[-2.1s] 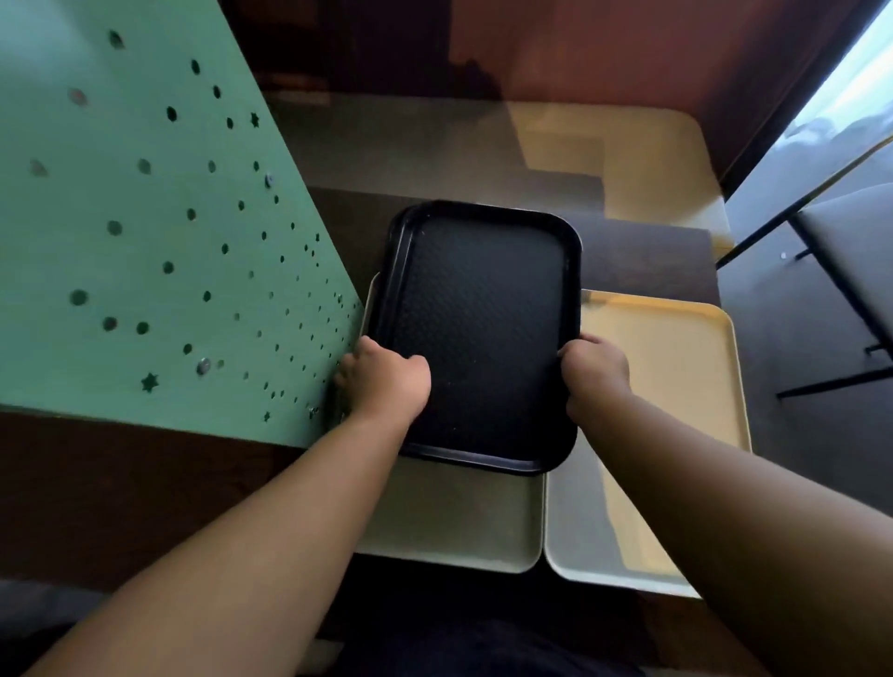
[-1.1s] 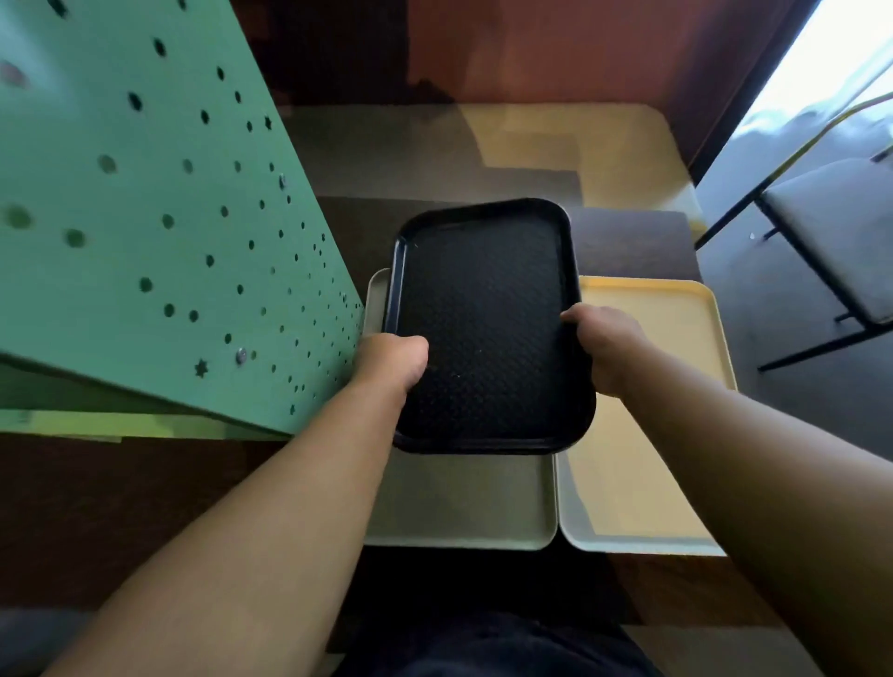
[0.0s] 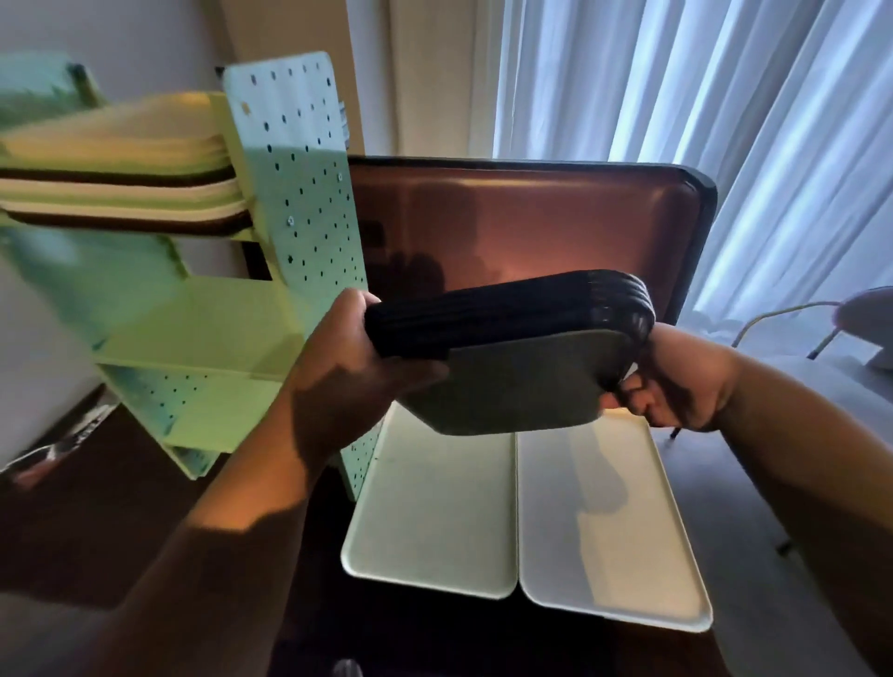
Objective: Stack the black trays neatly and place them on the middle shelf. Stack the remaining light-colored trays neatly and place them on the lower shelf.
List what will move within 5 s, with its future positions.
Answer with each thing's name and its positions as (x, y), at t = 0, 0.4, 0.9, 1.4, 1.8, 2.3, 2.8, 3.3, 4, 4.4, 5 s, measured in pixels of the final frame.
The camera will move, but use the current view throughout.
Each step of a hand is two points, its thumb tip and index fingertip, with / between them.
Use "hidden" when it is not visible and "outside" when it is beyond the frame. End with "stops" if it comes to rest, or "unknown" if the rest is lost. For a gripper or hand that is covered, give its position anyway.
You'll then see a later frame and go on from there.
stack of black trays: (509, 356) (361, 338) (177, 266) outside (105, 328) (189, 335) (213, 319) (213, 275) stops
beige tray: (603, 510) (603, 510) (603, 510) (603, 510) (603, 510) (603, 510) (603, 510) (603, 510) (592, 500) (608, 471) (459, 466)
left hand: (446, 368)/(400, 322) (236, 277)/(181, 227) unknown
right hand: (605, 338)/(591, 373) (487, 291)/(515, 367) unknown

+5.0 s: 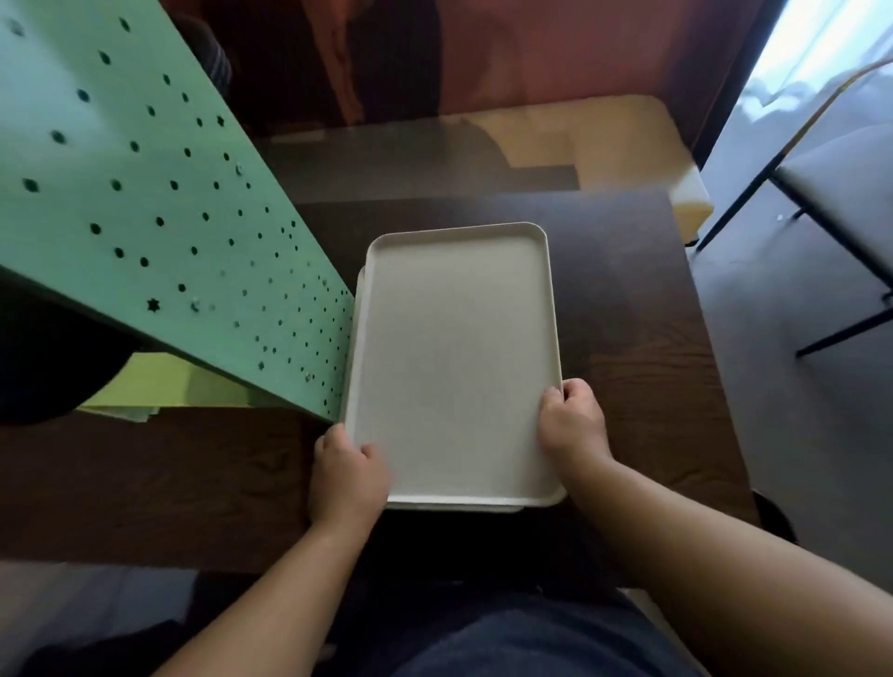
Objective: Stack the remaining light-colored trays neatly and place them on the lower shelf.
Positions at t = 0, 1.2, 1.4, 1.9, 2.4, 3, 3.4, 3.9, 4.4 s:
beige tray: (455, 363) (433, 376) (446, 339) (416, 197) (68, 144) outside outside outside (16, 442)
pale greenish-cream tray: (433, 508) (445, 440) (448, 425) (440, 341) (15, 512) hidden hidden outside outside
left hand: (363, 451)/(355, 440) (319, 441)/(323, 417) (317, 399)/(312, 373) (249, 300)/(162, 256) outside unknown
right hand: (553, 390)/(545, 402) (540, 409)/(533, 416) (564, 349)/(557, 364) (599, 209)/(579, 240) (413, 240)/(407, 284) (1, 241)/outside outside (51, 399)/outside (138, 464)/(158, 440)

